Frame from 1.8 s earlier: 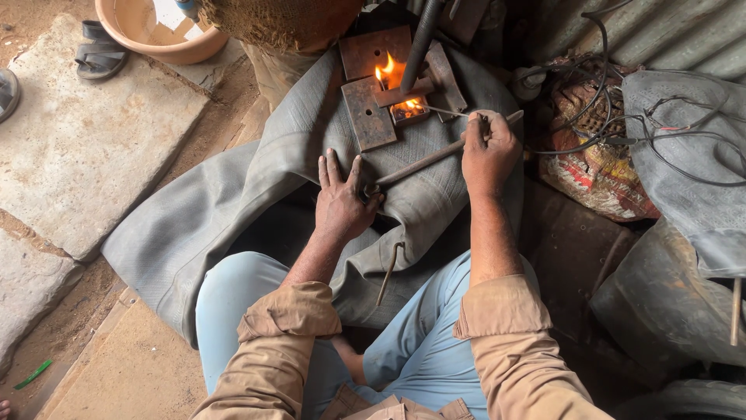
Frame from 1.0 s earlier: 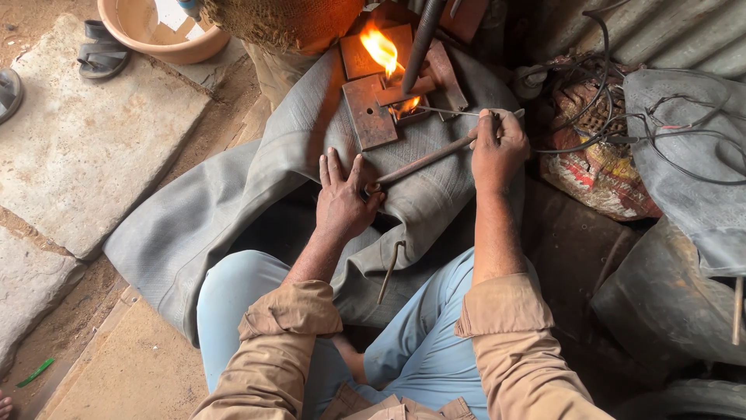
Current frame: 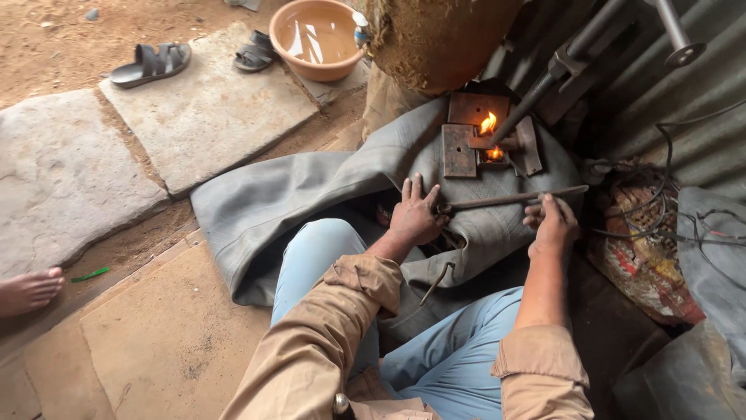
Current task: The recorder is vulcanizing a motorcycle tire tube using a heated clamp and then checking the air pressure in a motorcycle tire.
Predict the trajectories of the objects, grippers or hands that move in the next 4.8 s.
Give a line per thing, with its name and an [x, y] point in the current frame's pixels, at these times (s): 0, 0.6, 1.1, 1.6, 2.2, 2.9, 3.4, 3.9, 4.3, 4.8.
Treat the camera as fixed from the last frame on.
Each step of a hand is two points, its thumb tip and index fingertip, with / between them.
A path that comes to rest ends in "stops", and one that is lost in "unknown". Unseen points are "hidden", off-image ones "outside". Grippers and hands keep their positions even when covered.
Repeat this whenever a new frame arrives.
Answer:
thin metal wire poker: [520, 177] [521, 179] [524, 180] [525, 179] [533, 186] [530, 175] stops
left hand: [447, 220]/[436, 183] [445, 211]/[430, 209] [440, 209]/[427, 197] [438, 226]/[445, 202] [442, 213]/[446, 194] [450, 217]/[444, 204] [440, 224]/[440, 198] [452, 233]/[443, 194] [437, 244]/[440, 196] [448, 255]/[441, 198]

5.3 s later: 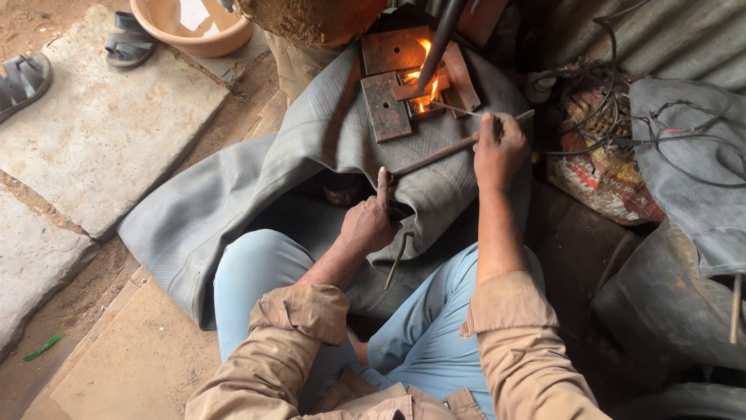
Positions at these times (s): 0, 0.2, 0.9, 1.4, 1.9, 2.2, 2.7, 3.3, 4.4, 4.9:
right hand: [486, 116]/[483, 121] [483, 117]/[479, 121] [472, 122]/[473, 120] [476, 123]/[475, 120] [459, 125]/[463, 120] [475, 123]/[477, 121] [466, 124]/[471, 119] [463, 126]/[462, 123] [467, 124]/[470, 121] [470, 124]/[471, 122]

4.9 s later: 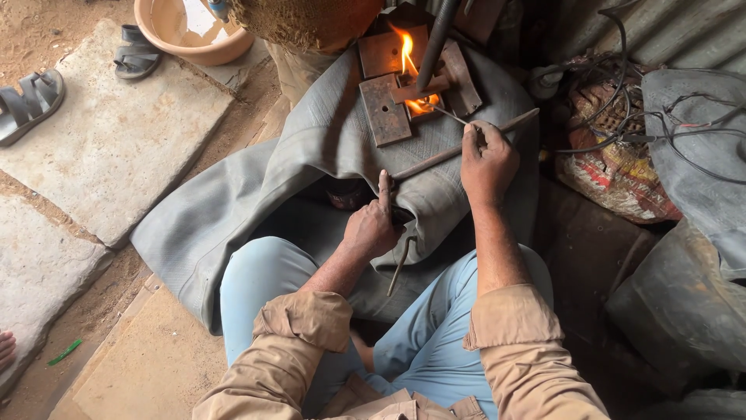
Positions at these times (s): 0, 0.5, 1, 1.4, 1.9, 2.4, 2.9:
thin metal wire poker: [450, 114] [448, 115] [453, 116] [463, 109] [460, 119] [479, 118] [490, 111]
left hand: [402, 232]/[377, 171] [403, 232]/[378, 171] [398, 225]/[374, 172] [392, 224]/[378, 169] [377, 209]/[374, 175] [388, 227]/[357, 169] [395, 229]/[370, 172]
right hand: [469, 126]/[470, 123] [461, 125]/[464, 123] [478, 131]/[475, 125] [496, 132]/[488, 130] [484, 128]/[482, 135] [517, 139]/[509, 139] [504, 120]/[503, 118]

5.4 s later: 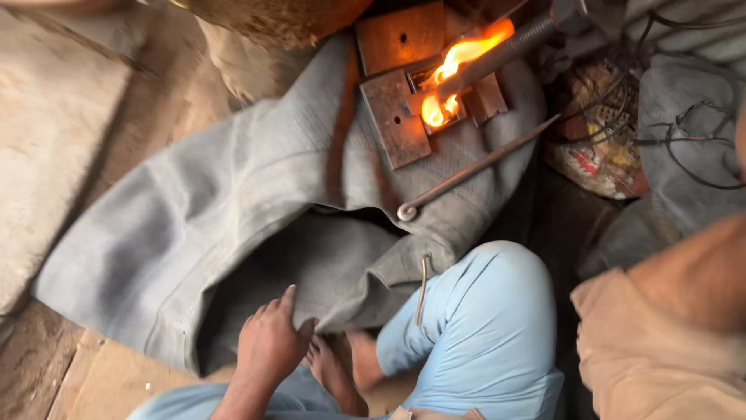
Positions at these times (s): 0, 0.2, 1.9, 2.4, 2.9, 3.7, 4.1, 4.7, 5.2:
left hand: [316, 330]/[295, 288] [319, 363]/[295, 330] unknown

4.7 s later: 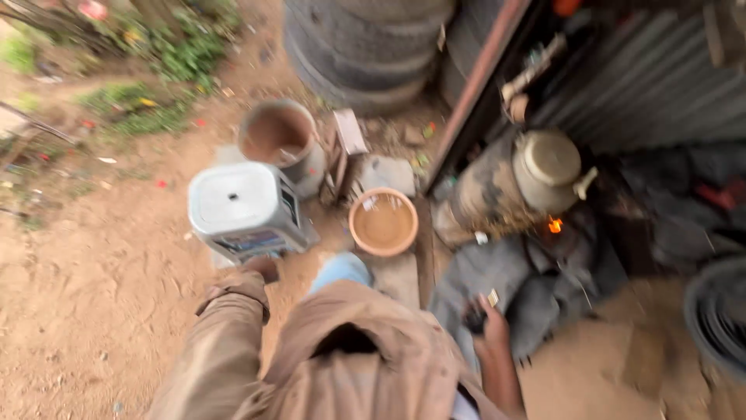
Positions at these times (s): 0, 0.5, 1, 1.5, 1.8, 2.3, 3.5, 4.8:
black tire pressure gauge: [476, 316] [447, 303] [317, 280] [244, 297] [119, 291] outside outside outside
left hand: [281, 271]/[275, 262] [294, 297]/[286, 287] outside outside outside outside unknown
right hand: [481, 296]/[474, 297] [447, 284]/[440, 283] [305, 284]/[311, 285] [246, 304]/[250, 302] [115, 302]/[120, 297] outside outside outside

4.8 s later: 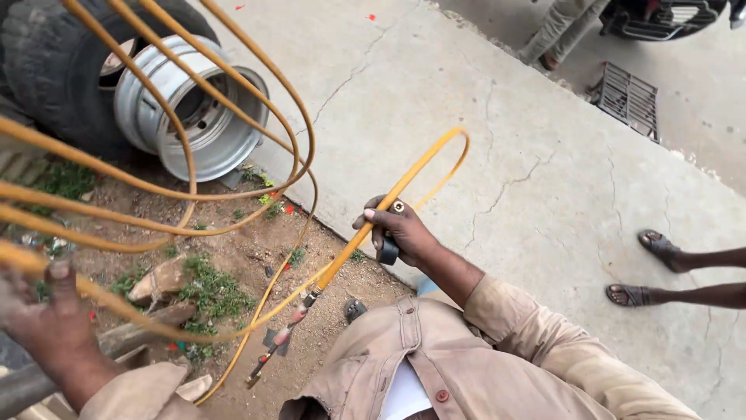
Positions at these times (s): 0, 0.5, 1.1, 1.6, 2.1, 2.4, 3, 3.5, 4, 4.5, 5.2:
black tire pressure gauge: [390, 243] [505, 195] [487, 88] outside outside outside hidden hidden hidden outside outside
yellow air hose with metal nozzle: [379, 210] [480, 181] [476, 74] outside outside outside outside outside outside outside outside
right hand: [369, 213]/[367, 212] [505, 161]/[495, 167] [470, 62]/[462, 68] outside outside outside outside outside outside outside outside

